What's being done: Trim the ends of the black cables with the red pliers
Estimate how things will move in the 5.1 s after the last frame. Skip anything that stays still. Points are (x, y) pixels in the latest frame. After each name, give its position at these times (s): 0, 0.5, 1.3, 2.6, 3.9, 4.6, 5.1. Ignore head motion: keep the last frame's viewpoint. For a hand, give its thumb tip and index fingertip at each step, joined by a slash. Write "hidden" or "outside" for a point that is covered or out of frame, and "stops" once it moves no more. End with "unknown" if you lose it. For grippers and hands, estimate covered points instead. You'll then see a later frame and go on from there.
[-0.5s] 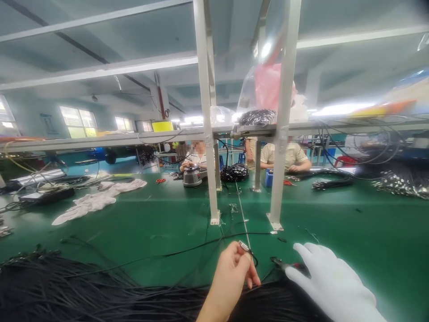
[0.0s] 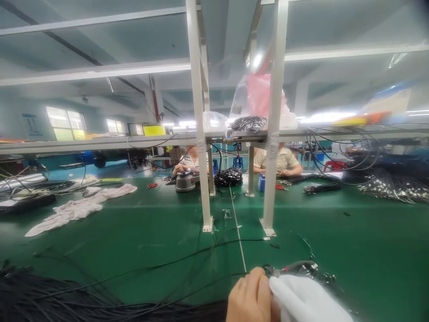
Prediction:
black cable: (235, 275) (240, 271) (232, 264) (246, 261) (246, 272) (251, 264) (251, 266)
left hand: (260, 288)/(272, 287) (261, 295)/(275, 288) (248, 279)/(262, 288) (259, 275)/(260, 289) (261, 291)/(254, 294) (263, 273)/(261, 271) (253, 282)/(264, 299)

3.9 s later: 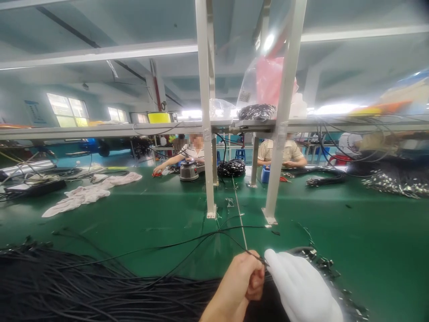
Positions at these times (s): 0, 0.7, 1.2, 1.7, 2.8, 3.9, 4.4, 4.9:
black cable: (249, 252) (254, 246) (254, 248) (263, 254) (266, 261) (273, 271) (275, 270) (270, 266)
left hand: (263, 269)/(257, 271) (266, 253)/(263, 252) (255, 261)/(265, 276) (251, 256)/(261, 256) (264, 258)/(267, 282) (267, 282)/(281, 292) (274, 275)/(284, 293) (270, 270)/(281, 282)
right hand: (279, 273)/(266, 260) (272, 262)/(267, 257) (271, 264)/(279, 286) (278, 262)/(288, 284) (273, 260)/(275, 252) (278, 268)/(281, 276) (265, 263)/(262, 262) (341, 239)/(342, 253)

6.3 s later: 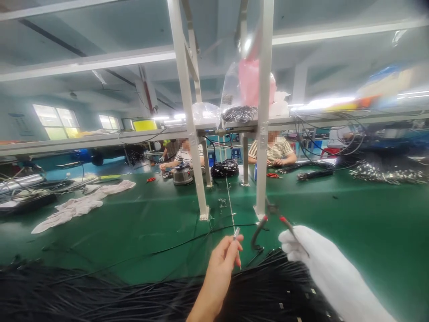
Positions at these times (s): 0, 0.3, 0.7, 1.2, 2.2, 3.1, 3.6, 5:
red-handled pliers: (273, 220) (266, 231) (265, 232) (262, 234) (252, 242) (249, 241) (254, 239) (248, 248)
black cable: (234, 241) (246, 249) (242, 255) (252, 257) (256, 260) (246, 252) (244, 250) (225, 242)
small metal connector: (237, 233) (248, 241) (247, 244) hidden hidden hidden hidden (231, 245)
left hand: (238, 240)/(242, 255) (252, 249)/(253, 265) (247, 252)/(253, 272) (254, 258)/(264, 267) (266, 265)/(257, 273) (259, 260)/(252, 273) (252, 256)/(247, 269) (230, 253)/(235, 266)
right hand: (292, 229)/(284, 240) (268, 248)/(254, 247) (266, 242)/(262, 244) (259, 246)/(262, 255) (259, 259)/(250, 250) (262, 254)/(253, 246) (268, 251)/(260, 244) (270, 250)/(263, 251)

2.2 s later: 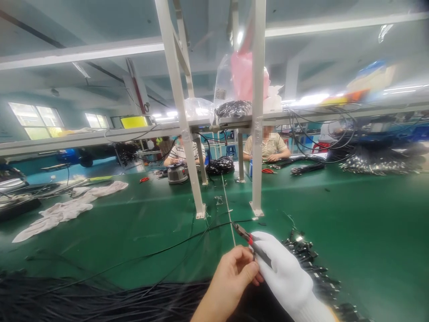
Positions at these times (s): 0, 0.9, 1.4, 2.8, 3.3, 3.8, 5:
red-handled pliers: (250, 240) (248, 239) (252, 237) (251, 246) (251, 245) (250, 249) (251, 249)
black cable: (253, 257) (244, 249) (241, 247) (223, 240) (224, 242) (221, 238) (205, 233)
left hand: (264, 261)/(255, 269) (257, 257)/(250, 270) (249, 253)/(245, 266) (227, 251)/(233, 264) (228, 252)/(237, 264) (226, 249)/(232, 259) (228, 249)/(234, 259)
right hand: (257, 255)/(248, 246) (260, 250)/(250, 243) (265, 247)/(257, 240) (267, 245)/(261, 247) (267, 245)/(261, 246) (261, 257)/(264, 262) (264, 258)/(268, 264)

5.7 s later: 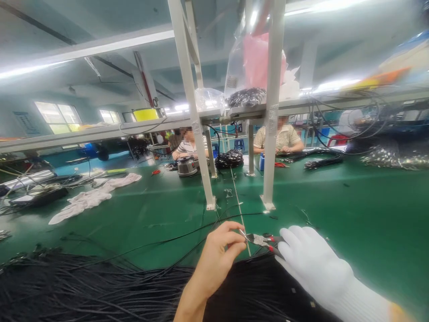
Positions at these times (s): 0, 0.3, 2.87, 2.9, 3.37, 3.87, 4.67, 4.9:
red-handled pliers: (267, 241) (269, 244) hidden hidden hidden (386, 221) (338, 215) (329, 219)
black cable: (220, 224) (220, 224) (211, 228) stops
black cable: hidden hidden hidden hidden hidden (203, 259) (242, 234) (240, 232)
left hand: (245, 243)/(250, 253) (247, 248)/(251, 257) (247, 210)/(244, 205) (246, 212)/(243, 208) (189, 260)/(194, 262) (199, 255)/(201, 256) (232, 232)/(236, 237) (230, 230)/(234, 235)

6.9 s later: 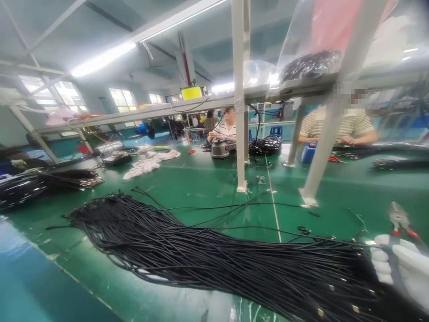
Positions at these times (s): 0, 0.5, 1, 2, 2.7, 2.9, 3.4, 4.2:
red-handled pliers: hidden (400, 229) (364, 231) (327, 239) (324, 243) stops
black cable: hidden (343, 246) (315, 225) (289, 215) stops

